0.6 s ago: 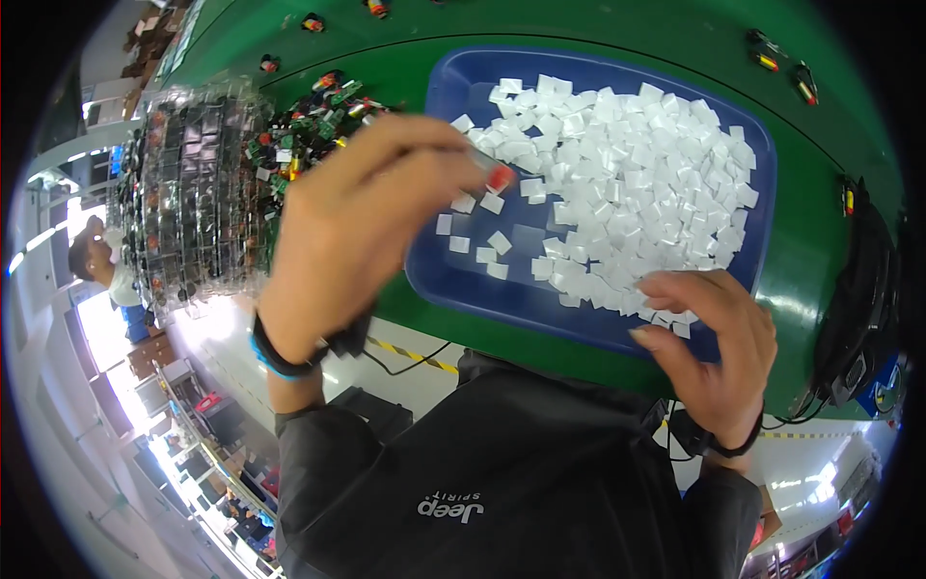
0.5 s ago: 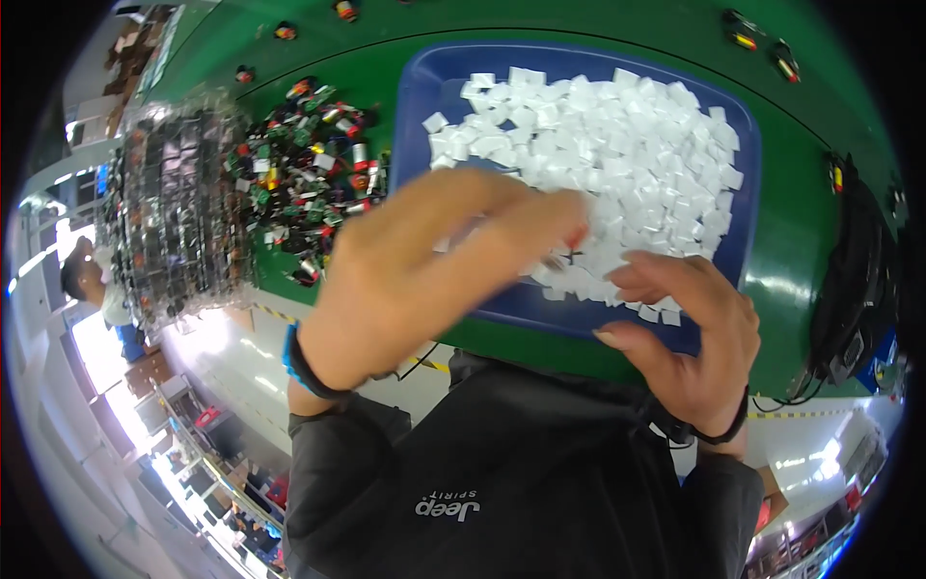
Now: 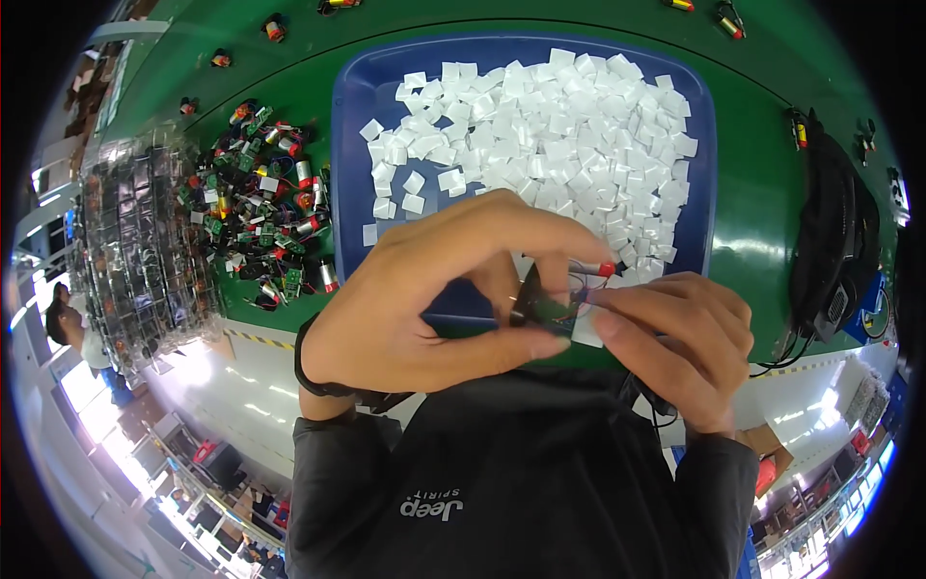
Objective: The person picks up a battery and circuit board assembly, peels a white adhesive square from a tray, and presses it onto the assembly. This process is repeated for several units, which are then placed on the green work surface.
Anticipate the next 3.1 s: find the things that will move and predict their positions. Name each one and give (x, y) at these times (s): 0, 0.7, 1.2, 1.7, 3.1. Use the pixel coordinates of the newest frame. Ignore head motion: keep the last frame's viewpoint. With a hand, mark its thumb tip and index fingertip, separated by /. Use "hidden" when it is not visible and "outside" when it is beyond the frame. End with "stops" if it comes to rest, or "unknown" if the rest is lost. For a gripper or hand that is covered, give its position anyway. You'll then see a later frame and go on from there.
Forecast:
red-tipped battery and circuit board assembly: (566, 285) (575, 263) (578, 249) (583, 264) (571, 284)
white adhesive square: (586, 329) (588, 318) (594, 279) hidden hidden
left hand: (531, 314)/(600, 246) (527, 294)/(528, 284) (548, 303)/(543, 265) (546, 286)/(549, 263) (571, 322)/(575, 251)
right hand: (598, 320)/(602, 307) (611, 305)/(616, 305) (609, 288)/(617, 273) (604, 276)/(612, 235) (594, 314)/(598, 299)

